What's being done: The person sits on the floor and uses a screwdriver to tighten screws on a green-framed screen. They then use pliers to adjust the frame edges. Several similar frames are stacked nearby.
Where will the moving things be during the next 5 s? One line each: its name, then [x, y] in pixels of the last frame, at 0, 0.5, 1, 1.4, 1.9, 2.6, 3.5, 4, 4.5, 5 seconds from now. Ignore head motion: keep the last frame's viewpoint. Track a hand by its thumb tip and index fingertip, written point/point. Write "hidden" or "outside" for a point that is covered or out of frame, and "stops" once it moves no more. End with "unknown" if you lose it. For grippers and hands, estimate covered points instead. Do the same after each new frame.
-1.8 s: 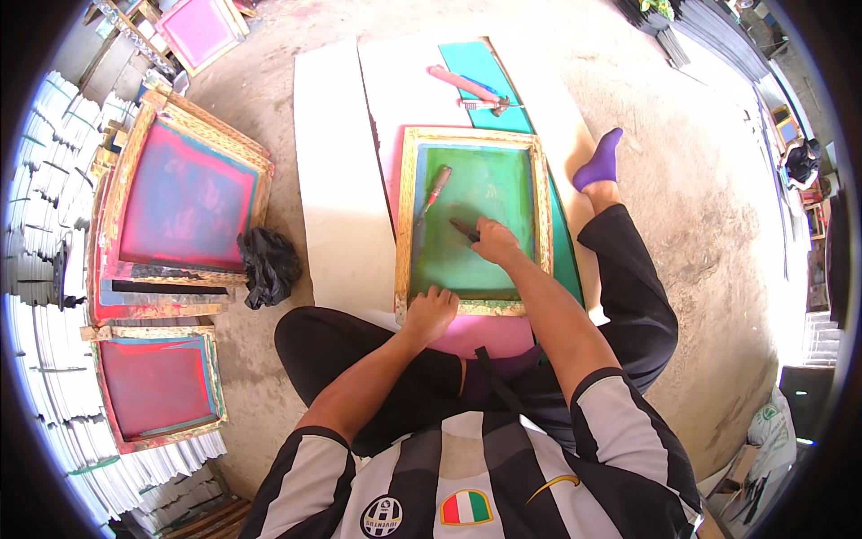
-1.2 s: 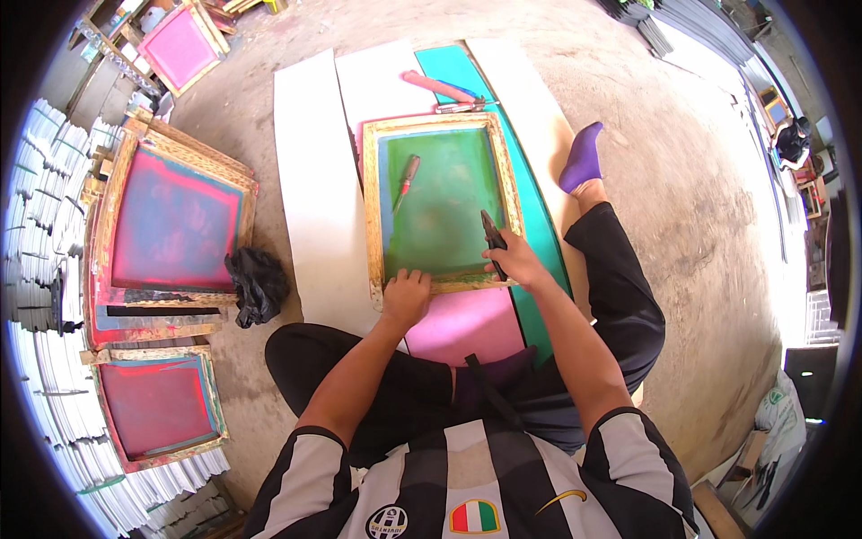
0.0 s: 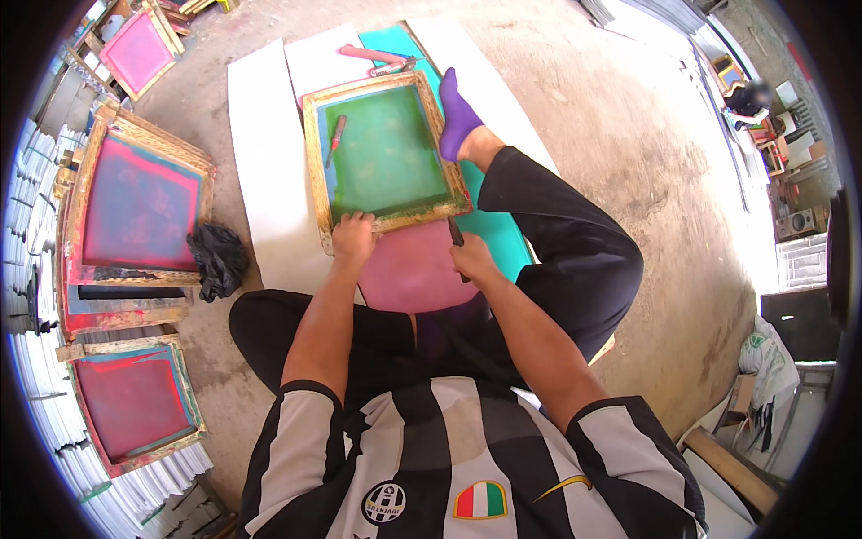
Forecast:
black-handled pliers: [458, 244] [482, 248] [475, 236] [472, 234] [473, 236] [473, 243] [367, 256] [417, 249] [475, 234] [472, 232]
left hand: [376, 237]/[369, 220] [373, 241]/[368, 223] [372, 246]/[366, 226] [373, 246]/[367, 226] [375, 245]/[368, 225] [394, 239]/[385, 219] [321, 224]/[320, 228] [293, 243]/[291, 252] [373, 230]/[362, 219] [390, 243]/[383, 224]
right hand: [452, 248]/[454, 250] [474, 254]/[479, 256] [474, 248]/[483, 245] [474, 247]/[482, 243] [475, 251]/[480, 243] [463, 251]/[464, 248] [357, 255]/[355, 260] [408, 251]/[408, 251] [471, 245]/[478, 248] [466, 244]/[473, 246]

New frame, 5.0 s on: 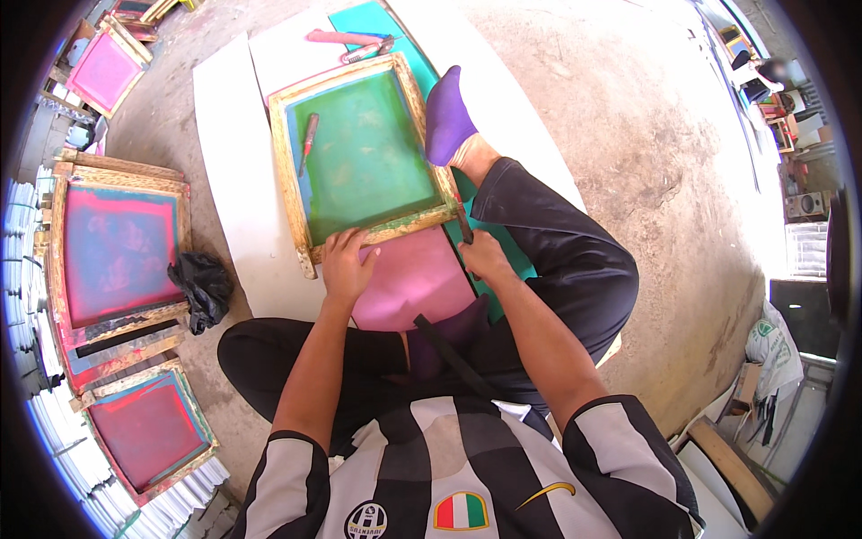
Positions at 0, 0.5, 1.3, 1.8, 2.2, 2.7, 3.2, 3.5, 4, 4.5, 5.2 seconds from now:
black-handled pliers: [466, 230] [466, 228] [468, 230] [446, 247] [368, 271] [330, 280] [453, 236] [464, 231] stops
left hand: [375, 252]/[366, 232] [373, 251]/[365, 232] [371, 250]/[364, 232] [380, 246]/[374, 230] [340, 253]/[340, 248] [281, 261]/[276, 265] [310, 233]/[301, 231] [371, 237]/[361, 233] [370, 243]/[363, 241] stops
right hand: [460, 244]/[469, 244] [465, 241]/[472, 243] [469, 244]/[472, 241] [438, 265]/[438, 257] [365, 290]/[365, 283] [322, 285]/[327, 285] [447, 249]/[457, 246] [461, 244]/[469, 244] [461, 244]/[474, 240] [465, 242]/[476, 239] [468, 245]/[473, 241]

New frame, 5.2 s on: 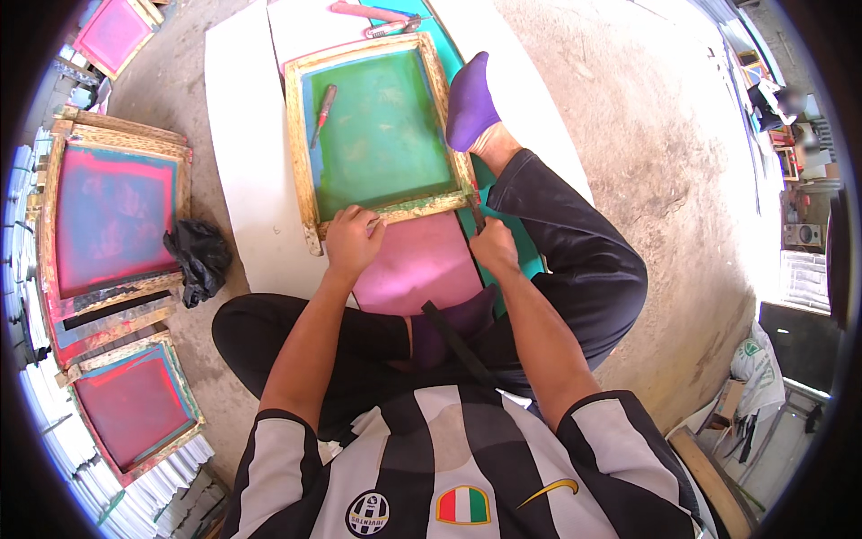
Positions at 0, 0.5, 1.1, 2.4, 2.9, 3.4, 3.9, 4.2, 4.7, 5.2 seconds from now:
black-handled pliers: [478, 220] [480, 223] [358, 249] [466, 222] [470, 220] [471, 220] [472, 226] [472, 234] [480, 237] [426, 239]
left hand: [382, 222]/[375, 218] [383, 222]/[376, 216] [330, 231]/[327, 230] [331, 204]/[321, 203] [400, 222]/[394, 205] [400, 220]/[394, 206] [397, 216]/[392, 207] [396, 215]/[393, 208] [398, 211]/[395, 205] [402, 212]/[398, 202]
right hand: [478, 233]/[483, 230] [469, 240]/[470, 234] [355, 270]/[355, 264] [457, 232]/[467, 238] [463, 230]/[474, 234] [466, 239]/[471, 232] [462, 243]/[463, 239] [459, 244]/[461, 238] [465, 243]/[467, 235] [416, 258]/[418, 248]

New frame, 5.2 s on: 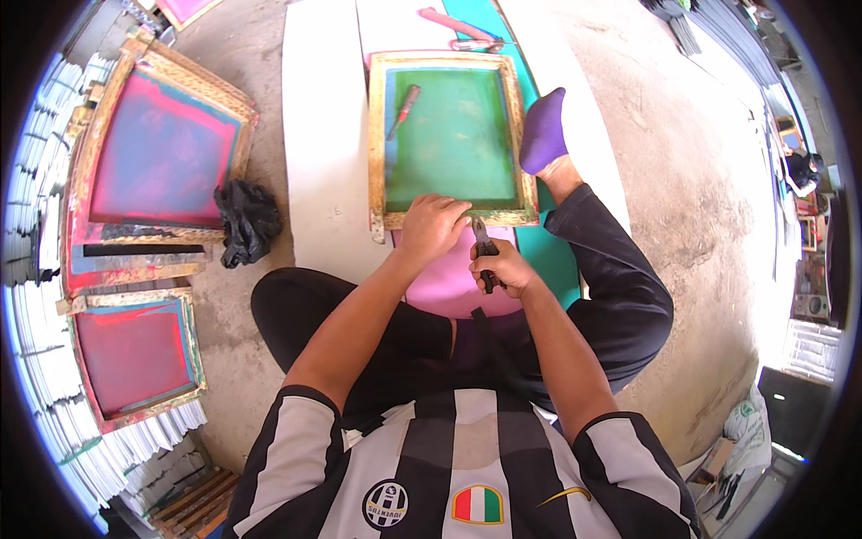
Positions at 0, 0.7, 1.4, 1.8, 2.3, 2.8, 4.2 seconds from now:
black-handled pliers: [483, 249] [369, 239] [432, 251] [523, 239] [520, 237] [524, 247] [399, 248]
left hand: [466, 219]/[464, 209] [345, 211]/[345, 209] [349, 215]/[341, 209] [432, 225]/[432, 211] [458, 235]/[456, 223] [458, 230]/[456, 222] [361, 217]/[359, 217]
right hand: [471, 265]/[473, 256] [358, 240]/[364, 245] [423, 250]/[427, 257] [515, 248]/[523, 253] [516, 250]/[525, 248] [514, 259]/[515, 255] [389, 252]/[392, 254]

